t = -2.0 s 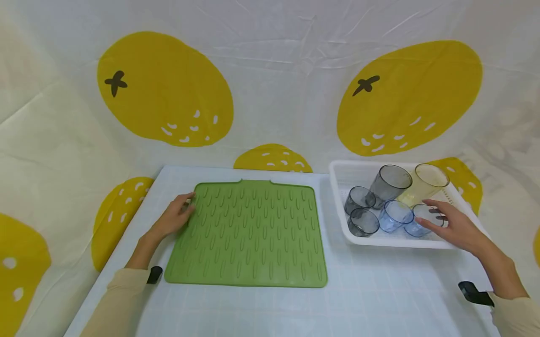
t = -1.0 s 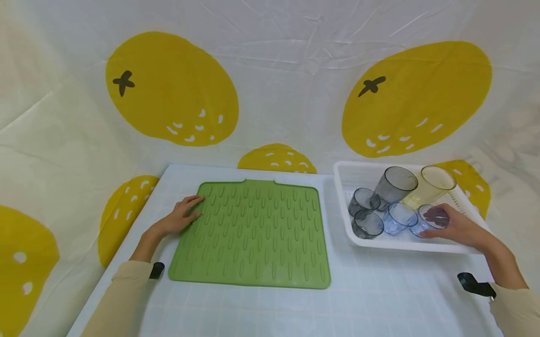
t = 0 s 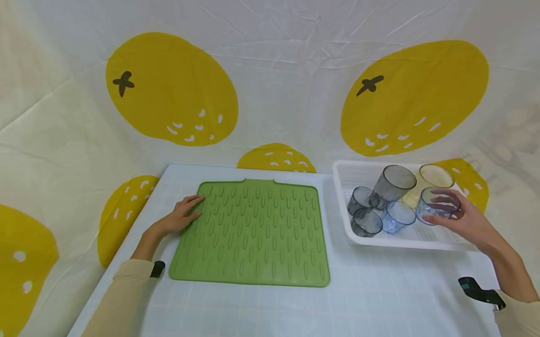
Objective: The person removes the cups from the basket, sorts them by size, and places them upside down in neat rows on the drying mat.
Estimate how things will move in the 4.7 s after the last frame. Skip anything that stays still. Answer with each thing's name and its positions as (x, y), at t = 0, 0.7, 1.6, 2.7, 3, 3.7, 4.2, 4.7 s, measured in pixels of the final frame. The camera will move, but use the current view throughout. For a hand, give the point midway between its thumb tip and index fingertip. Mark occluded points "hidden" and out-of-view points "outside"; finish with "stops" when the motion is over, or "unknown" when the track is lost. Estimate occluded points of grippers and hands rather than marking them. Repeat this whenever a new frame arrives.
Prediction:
small blue glass cup: (437, 207) (425, 194) (388, 185) (331, 177) (320, 178) (289, 182) (272, 188) (266, 191)
left hand: (199, 207) (199, 206) (199, 206) (199, 204) (202, 200) (230, 183) (250, 176) (267, 183)
right hand: (432, 206) (419, 191) (384, 182) (326, 176) (315, 177) (284, 181) (270, 189) (263, 195)

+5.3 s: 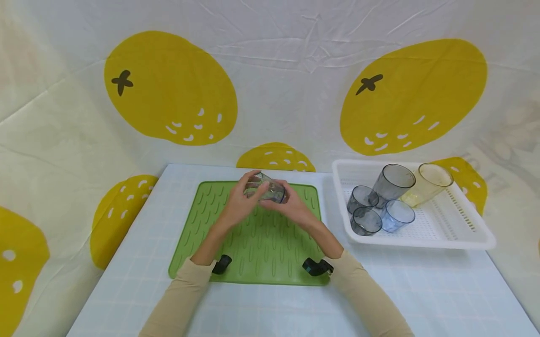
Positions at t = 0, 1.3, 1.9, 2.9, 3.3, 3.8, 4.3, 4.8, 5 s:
small blue glass cup: (268, 188) (272, 184) (270, 184) (251, 176) (244, 177) (229, 182) (220, 188) stops
left hand: (263, 178) (260, 191) (243, 194) (201, 200) (198, 203) stops
right hand: (265, 192) (267, 179) (266, 176) (246, 171) (238, 172) (224, 178) (216, 185) (206, 189) (208, 187)

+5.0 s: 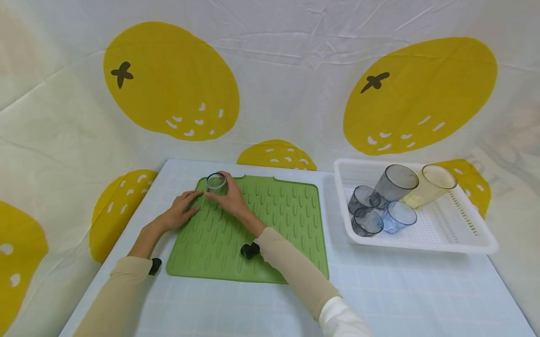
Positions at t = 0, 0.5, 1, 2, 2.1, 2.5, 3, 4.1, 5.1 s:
right hand: (208, 184) (212, 183) (216, 185) (235, 192) (237, 192) (244, 192) (263, 191) (326, 188) (395, 199)

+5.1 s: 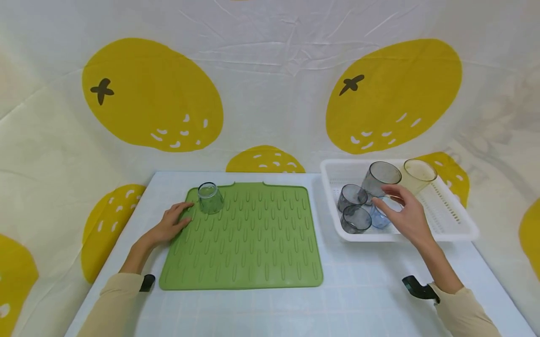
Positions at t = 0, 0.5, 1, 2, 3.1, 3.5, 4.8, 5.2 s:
small blue glass cup: (384, 213) (384, 213) (385, 213) (393, 207) (382, 193) (367, 190) (313, 185) (296, 188)
left hand: (188, 212) (188, 212) (188, 212) (188, 212) (189, 212) (188, 212) (187, 188) (204, 185)
right hand: (380, 195) (388, 204) (382, 212) (390, 206) (375, 191) (362, 187) (311, 184) (293, 187)

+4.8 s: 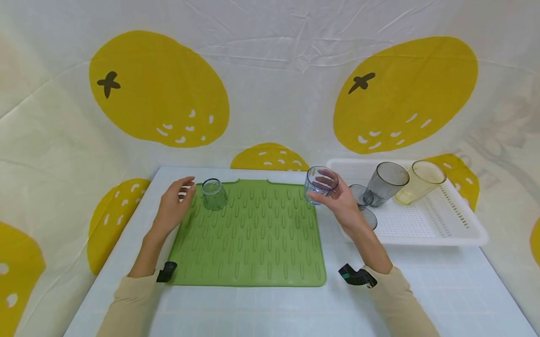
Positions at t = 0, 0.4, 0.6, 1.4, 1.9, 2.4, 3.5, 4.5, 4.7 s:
small blue glass cup: (320, 185) (303, 187) (294, 189) (269, 194) (262, 196) (260, 198) (266, 195) (264, 187) (262, 186)
left hand: (192, 184) (209, 181) (219, 181) (255, 186) (267, 192) (263, 191) (258, 200) (226, 196) (212, 194)
right hand: (316, 183) (298, 186) (290, 187) (263, 194) (262, 199) (258, 204) (265, 191) (258, 184) (256, 184)

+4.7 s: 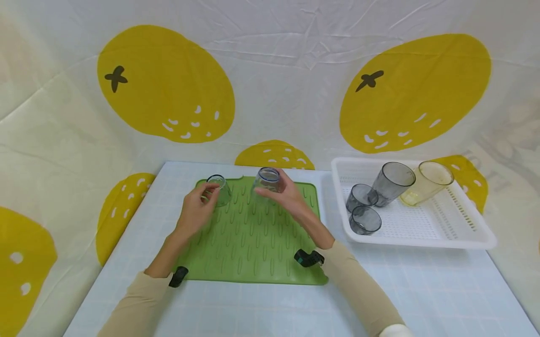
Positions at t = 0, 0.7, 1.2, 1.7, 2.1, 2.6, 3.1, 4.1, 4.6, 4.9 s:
small blue glass cup: (266, 183) (259, 180) (254, 182) (248, 185) (245, 188) stops
left hand: (216, 190) (189, 194) (193, 200) (195, 204) stops
right hand: (260, 181) (254, 176) (247, 178) (241, 183) (238, 186) (236, 187) (236, 188) (253, 192) (263, 191) (273, 192)

